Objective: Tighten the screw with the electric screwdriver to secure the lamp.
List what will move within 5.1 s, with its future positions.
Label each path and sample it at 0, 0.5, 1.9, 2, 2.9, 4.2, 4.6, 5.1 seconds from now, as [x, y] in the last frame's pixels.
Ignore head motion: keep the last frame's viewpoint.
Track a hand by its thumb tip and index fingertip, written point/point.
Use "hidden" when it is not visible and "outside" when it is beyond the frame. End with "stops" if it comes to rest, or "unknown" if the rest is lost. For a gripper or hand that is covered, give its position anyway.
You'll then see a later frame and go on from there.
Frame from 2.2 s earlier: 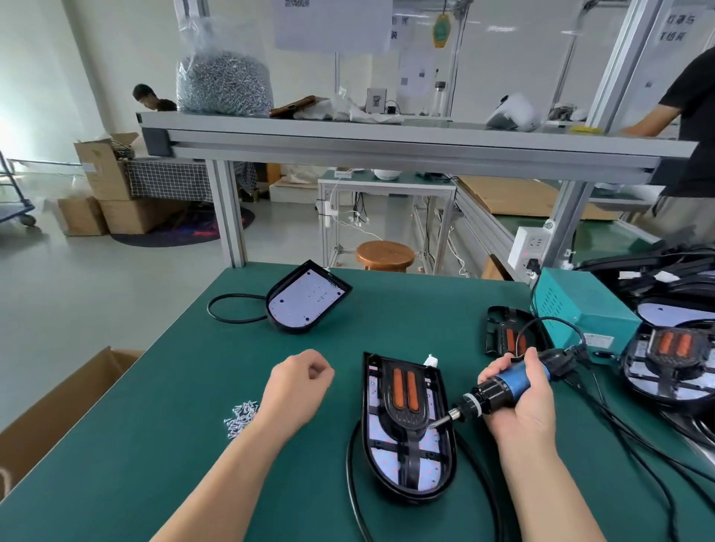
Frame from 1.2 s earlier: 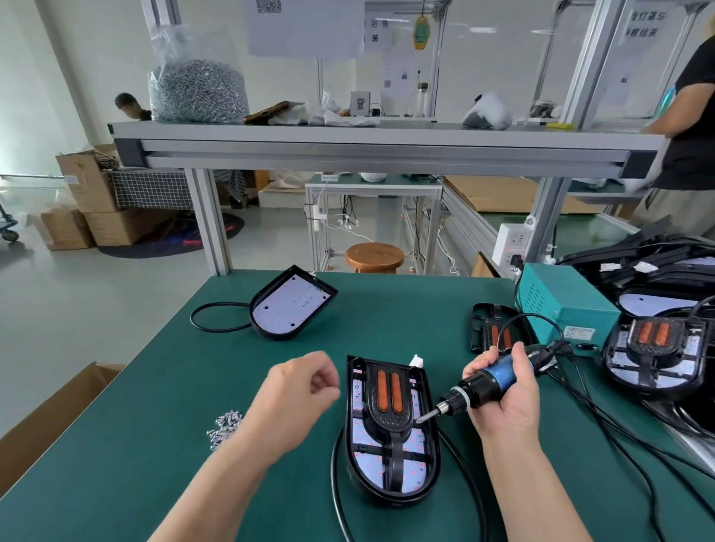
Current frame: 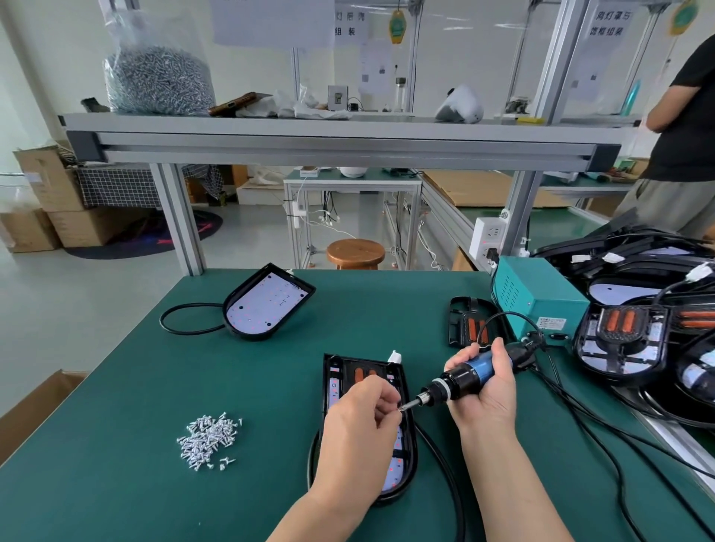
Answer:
blue and black electric screwdriver: [477, 371] [476, 370] [461, 330] [462, 330] [441, 329] [476, 323] [449, 365] [442, 361]
small silver screw: [398, 410] hidden [402, 440] [402, 439] [394, 446] hidden hidden hidden
left hand: [388, 412]/[400, 408] [389, 397]/[401, 371] [358, 396]/[339, 370] [358, 396]/[336, 367] [358, 396]/[333, 364] [362, 395]/[338, 362] [364, 393]/[342, 364] [255, 388]/[242, 395]
right hand: [493, 334]/[479, 342] [491, 333]/[477, 340] [446, 296]/[449, 302] [446, 295]/[448, 300] [408, 313]/[417, 309] [468, 282]/[469, 292] [462, 322]/[446, 331] [456, 318]/[441, 329]

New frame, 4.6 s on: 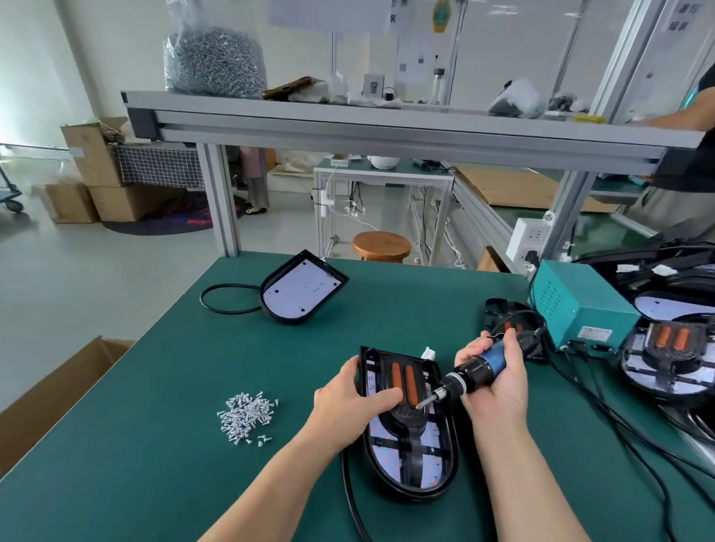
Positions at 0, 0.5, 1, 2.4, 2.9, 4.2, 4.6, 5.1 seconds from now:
blue and black electric screwdriver: [485, 367] [478, 362] [479, 363] [481, 364] [481, 362] [481, 361] [484, 363] [481, 350]
small silver screw: hidden hidden hidden [414, 403] [414, 403] hidden [403, 394] [399, 419]
left hand: [401, 387]/[376, 356] [290, 371]/[277, 377] [279, 388]/[272, 394] [401, 404]/[416, 396] [402, 404]/[417, 395] [384, 408]/[409, 393] [423, 406]/[413, 376] [394, 380]/[376, 374]
right hand: [502, 325]/[484, 332] [497, 320]/[479, 330] [496, 322]/[481, 332] [498, 325]/[483, 333] [496, 324]/[482, 333] [492, 323]/[485, 336] [497, 325]/[489, 336] [489, 307]/[478, 318]

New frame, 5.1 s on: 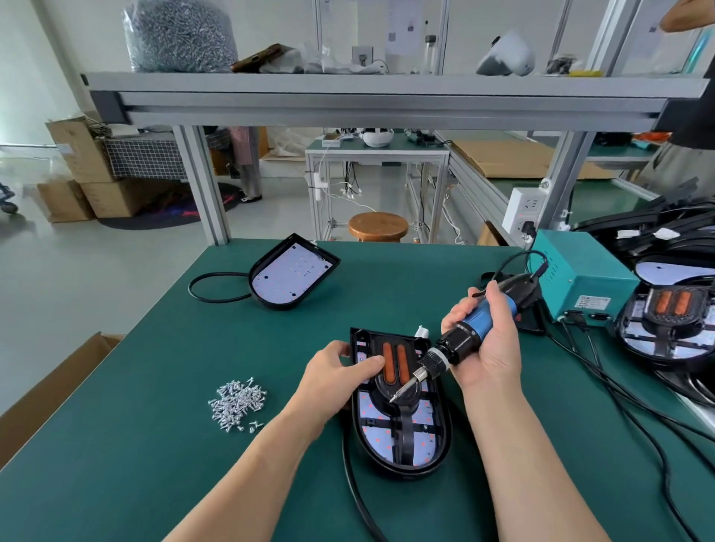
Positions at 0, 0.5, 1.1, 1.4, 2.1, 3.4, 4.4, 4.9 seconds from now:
blue and black electric screwdriver: [475, 325] [451, 299] [419, 296] [413, 297] [412, 296] [464, 300] [470, 343] [471, 343]
small silver screw: [393, 399] [377, 409] [364, 418] [360, 420] hidden hidden hidden hidden
left hand: [386, 360]/[369, 355] [390, 362]/[369, 355] [389, 361]/[368, 356] [383, 361]/[367, 359] [382, 361]/[367, 362] [387, 362]/[370, 360] [311, 351]/[313, 354] [255, 373]/[248, 374]
right hand: [482, 281]/[471, 292] [432, 263]/[438, 274] [386, 270]/[393, 274] [377, 282]/[385, 273] [372, 295]/[385, 289] [439, 278]/[439, 267] [472, 304]/[465, 311] [472, 303]/[466, 311]

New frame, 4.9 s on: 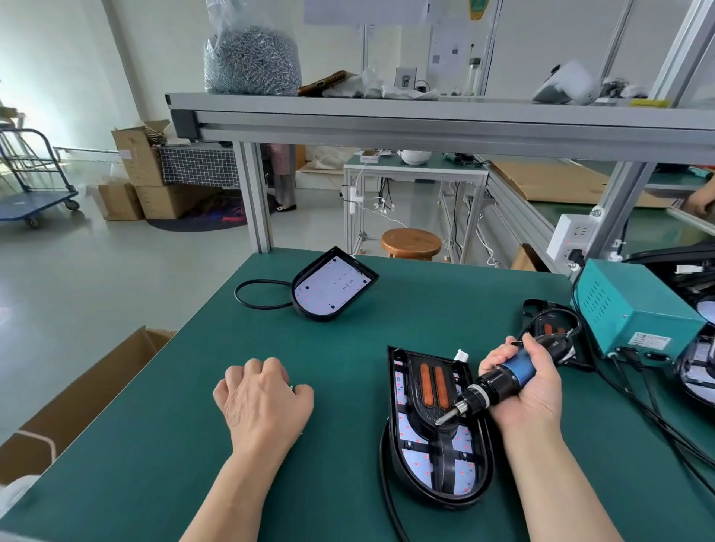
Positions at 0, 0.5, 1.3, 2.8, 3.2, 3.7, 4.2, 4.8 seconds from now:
left hand: [294, 381]/[287, 381] [288, 384]/[290, 388] [301, 385]/[294, 386] [302, 366]/[303, 375] [438, 398]/[451, 387] [432, 399]/[449, 384] [425, 407]/[447, 385] [420, 409]/[447, 392]

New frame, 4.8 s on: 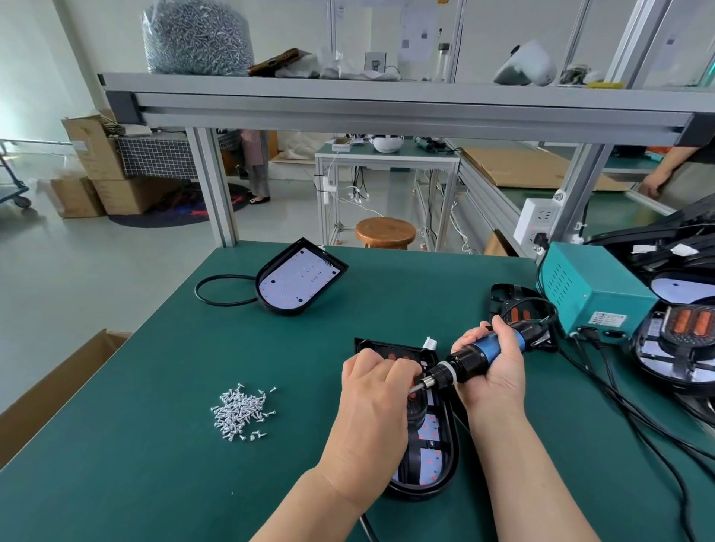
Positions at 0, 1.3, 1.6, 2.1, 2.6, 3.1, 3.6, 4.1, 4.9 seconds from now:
blue and black electric screwdriver: [480, 354] [490, 347] [493, 310] [437, 254] [431, 253] [426, 253] [415, 251] [406, 254] [445, 234]
small silver screw: hidden [412, 386] [395, 360] [369, 352] [369, 352] [368, 354] [367, 353] [364, 355] hidden
left hand: [386, 401]/[412, 382] [386, 380]/[369, 348] [383, 380]/[378, 357] [383, 378]/[378, 356] [382, 377]/[377, 353] [383, 374]/[369, 345] [383, 374]/[375, 347] [382, 374]/[382, 363] [383, 377]/[387, 363]
right hand: [486, 313]/[484, 325] [499, 304]/[491, 314] [496, 268]/[498, 280] [419, 226]/[430, 232] [409, 227]/[420, 233] [405, 228]/[416, 233] [386, 235]/[400, 234] [379, 247]/[392, 243] [411, 216]/[425, 212]

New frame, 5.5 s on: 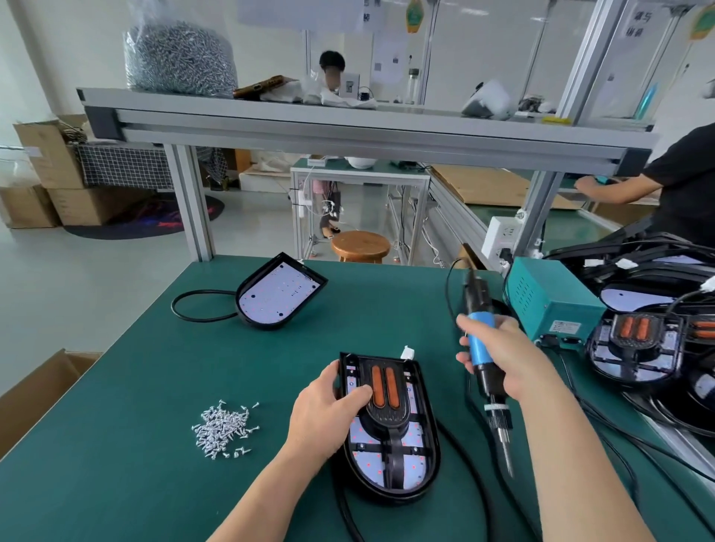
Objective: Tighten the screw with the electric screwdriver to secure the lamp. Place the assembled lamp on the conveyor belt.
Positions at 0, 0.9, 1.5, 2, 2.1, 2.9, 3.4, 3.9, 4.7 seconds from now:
blue and black electric screwdriver: [484, 346] [438, 359] [441, 362] [448, 373] stops
black lamp with orange strips and cable: [388, 424] [386, 425] [380, 423] [362, 417] [360, 417] [354, 421] [366, 408] [424, 356] [686, 338]
left hand: [368, 390]/[371, 369] [365, 388]/[366, 370] [362, 391]/[368, 368] [340, 383]/[336, 360] [339, 381]/[334, 360] [314, 351]/[342, 360] [311, 352]/[360, 356] [311, 349]/[345, 362] unknown
right hand: [454, 318]/[473, 322] [440, 383]/[426, 368] [432, 394]/[428, 396] [373, 371]/[380, 373] [374, 370]/[378, 368] [364, 382]/[350, 380] [382, 367]/[365, 362] [455, 326]/[441, 319] outside

